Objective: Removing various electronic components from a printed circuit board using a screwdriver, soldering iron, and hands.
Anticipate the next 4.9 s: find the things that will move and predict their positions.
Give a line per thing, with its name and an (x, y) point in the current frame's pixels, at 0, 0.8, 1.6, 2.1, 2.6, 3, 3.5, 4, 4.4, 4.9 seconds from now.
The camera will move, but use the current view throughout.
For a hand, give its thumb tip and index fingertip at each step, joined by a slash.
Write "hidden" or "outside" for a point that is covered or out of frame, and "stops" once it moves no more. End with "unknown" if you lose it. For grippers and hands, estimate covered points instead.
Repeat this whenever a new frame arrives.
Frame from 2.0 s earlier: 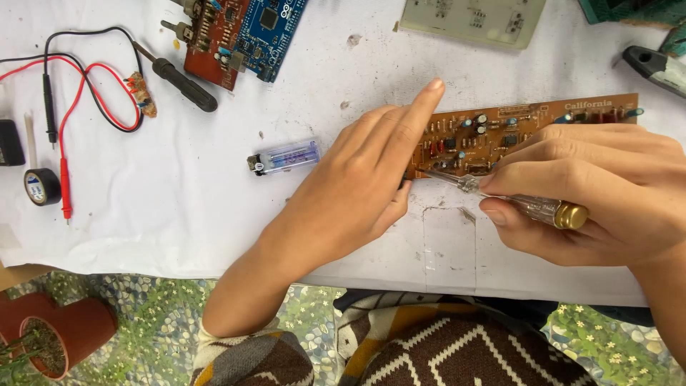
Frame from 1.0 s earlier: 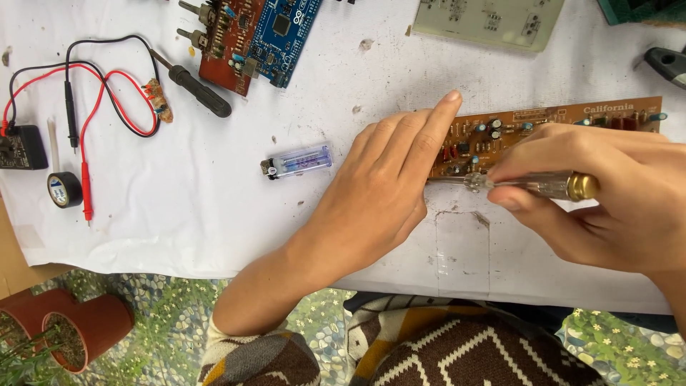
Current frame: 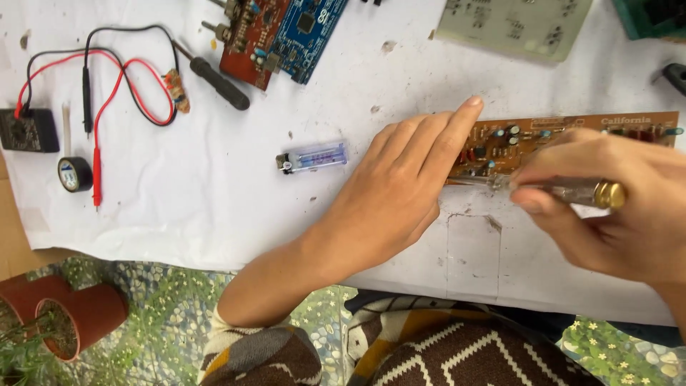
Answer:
clear tester screwdriver with brass cap: (534, 188) (561, 185) (531, 184) (561, 180) (530, 190) (543, 195) (538, 191) (542, 191) (556, 184) (530, 186)
long brown California circuit board: (549, 151) (550, 151) (547, 152) (544, 151) (549, 155) (555, 153) (554, 151) (563, 151) (567, 150) (570, 156)
left hand: (420, 178)/(468, 99) (423, 181)/(471, 100) (420, 183)/(469, 104) (420, 183)/(466, 104) (423, 180)/(472, 103) (426, 179)/(478, 100) (428, 174)/(476, 98) (432, 182)/(480, 101) (443, 185)/(486, 98) (447, 185)/(491, 103)
right hand: (514, 195)/(536, 172) (533, 189)/(560, 160) (498, 191)/(524, 171) (533, 185)/(542, 177) (497, 196)/(519, 178) (504, 201)/(521, 181) (501, 196)/(529, 176) (508, 194)/(522, 177) (516, 190)/(547, 169) (504, 192)/(526, 175)

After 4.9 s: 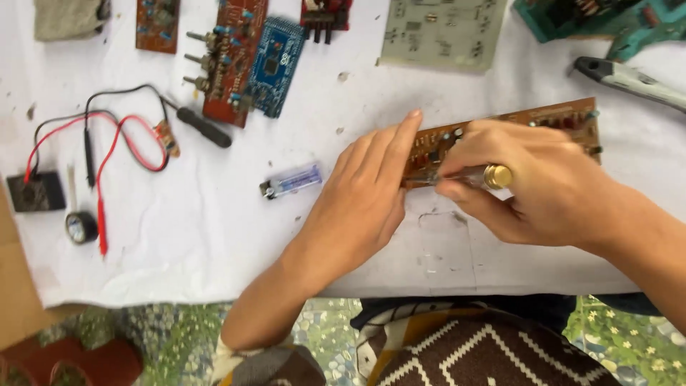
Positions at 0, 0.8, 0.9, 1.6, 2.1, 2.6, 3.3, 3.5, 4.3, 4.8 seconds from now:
clear tester screwdriver with brass cap: (461, 178) (464, 174) (463, 173) (463, 172) (456, 175) (461, 170) (499, 152) (475, 166) (463, 166) (453, 184)
left hand: (400, 188)/(415, 113) (399, 192)/(416, 121) (397, 191)/(416, 122) (396, 189)/(416, 119) (398, 189)/(415, 119) (396, 193)/(413, 121) (393, 199)/(406, 125) (413, 212)/(400, 124) (435, 264)/(412, 120) (431, 266)/(410, 120)
right hand: (443, 186)/(454, 169) (446, 180)/(462, 163) (446, 175)/(461, 160) (448, 177)/(461, 162) (443, 183)/(453, 163) (446, 176)/(459, 158) (480, 156)/(499, 128) (456, 178)/(478, 151) (445, 173)/(460, 155) (439, 192)/(453, 175)

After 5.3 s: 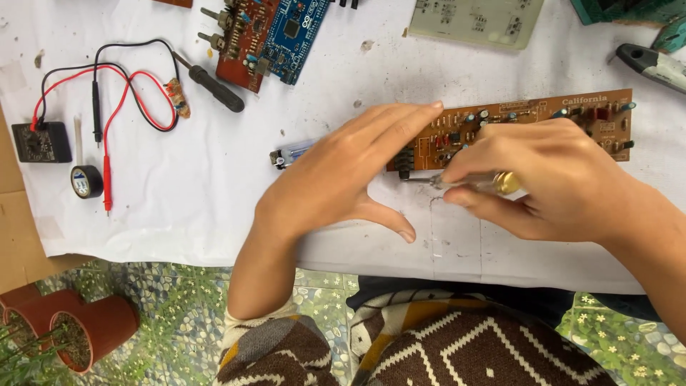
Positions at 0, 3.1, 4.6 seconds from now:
clear tester screwdriver with brass cap: (461, 181) (383, 101) (627, 87)
long brown California circuit board: (508, 133) (508, 133) (523, 129)
translucent purple lighter: (299, 153) (371, 136) (393, 157)
left hand: (408, 241)/(433, 104) (400, 288)/(405, 277) (255, 104)/(243, 101)
right hand: (453, 196)/(469, 178) (398, 140)/(377, 106) (546, 190)/(597, 116)

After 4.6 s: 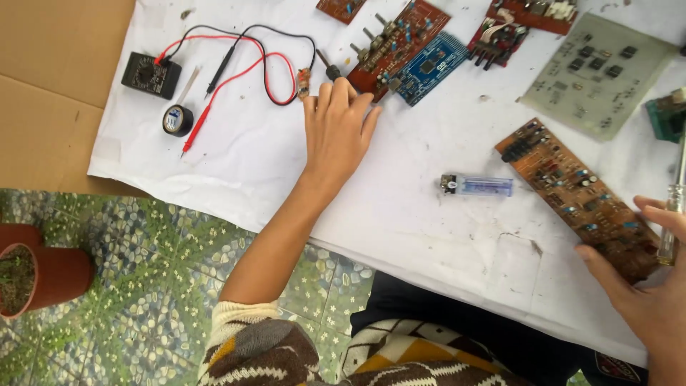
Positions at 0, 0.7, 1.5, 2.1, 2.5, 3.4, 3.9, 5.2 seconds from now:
clear tester screwdriver with brass cap: (676, 193) (659, 208) (663, 221) (668, 233) outside outside outside outside
long brown California circuit board: (583, 202) (577, 205) (593, 196) stops
left hand: (377, 107)/(368, 101) (375, 104)/(372, 107) (438, 116)/(443, 112) (565, 132)/(560, 128) (623, 134)/(640, 129) (617, 208)/(609, 192) (652, 243)/(633, 219) (622, 206)/(641, 195)
right hand: (586, 255)/(652, 206) (599, 254)/(638, 232) (635, 234)/(654, 218) (609, 251)/(642, 229) outside outside (619, 249)/(638, 231) (623, 233)/(640, 207)

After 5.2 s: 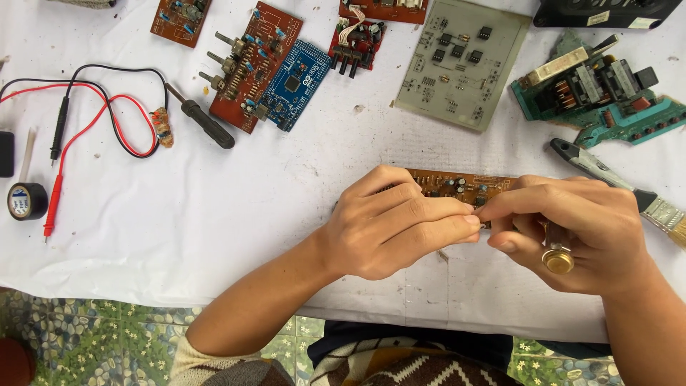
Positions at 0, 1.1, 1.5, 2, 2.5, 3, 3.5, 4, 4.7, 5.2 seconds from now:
clear tester screwdriver with brass cap: (556, 236) (539, 246) (535, 244) (534, 245) (530, 243) (536, 232) (663, 223) (612, 233) (519, 252) (513, 247)
left hand: (467, 229)/(473, 221) (459, 221)/(466, 217) (467, 218)/(466, 215) (461, 218)/(457, 218) (468, 220)/(455, 223) (460, 208)/(461, 211) (460, 201)/(453, 203) (460, 204)/(439, 213) (452, 213)/(434, 222) (453, 211)/(436, 218)
right hand: (481, 244)/(488, 218) (469, 238)/(484, 214) (479, 223)/(487, 216) (476, 223)/(483, 226) (478, 218)/(487, 232) (488, 211)/(490, 220) (620, 187)/(618, 185) outside/(664, 107) (457, 230)/(462, 217) (456, 223)/(465, 212)

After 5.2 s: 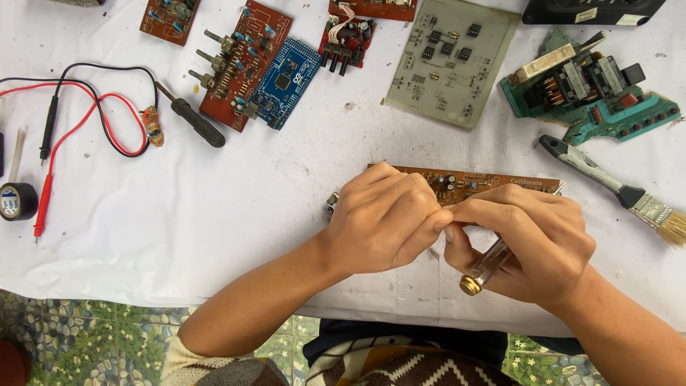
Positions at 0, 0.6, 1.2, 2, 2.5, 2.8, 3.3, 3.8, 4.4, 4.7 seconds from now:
clear tester screwdriver with brass cap: (508, 243) (506, 243) (530, 225) (520, 229) (521, 231) (582, 209) hidden hidden (530, 220) (520, 223)
tiny blue capacitor: hidden hidden (463, 201) (457, 213) (457, 215) (456, 214) (456, 213) (458, 211) (460, 196) hidden
left hand: (448, 208)/(431, 215) (456, 213)/(437, 222) (444, 208)/(449, 188) (442, 203)/(441, 207) (439, 202)/(438, 209) (444, 204)/(441, 208) (442, 204)/(443, 206) (441, 204)/(445, 203) (451, 193)/(447, 188) (456, 195)/(453, 184)
right hand: (451, 219)/(460, 209) (456, 219)/(464, 219) (476, 198)/(487, 191) (467, 206)/(477, 202) (468, 207)/(478, 203) (531, 170)/(551, 171) (660, 135)/(641, 150) (668, 98)/(650, 93) (470, 199)/(472, 185) (476, 199)/(472, 187)

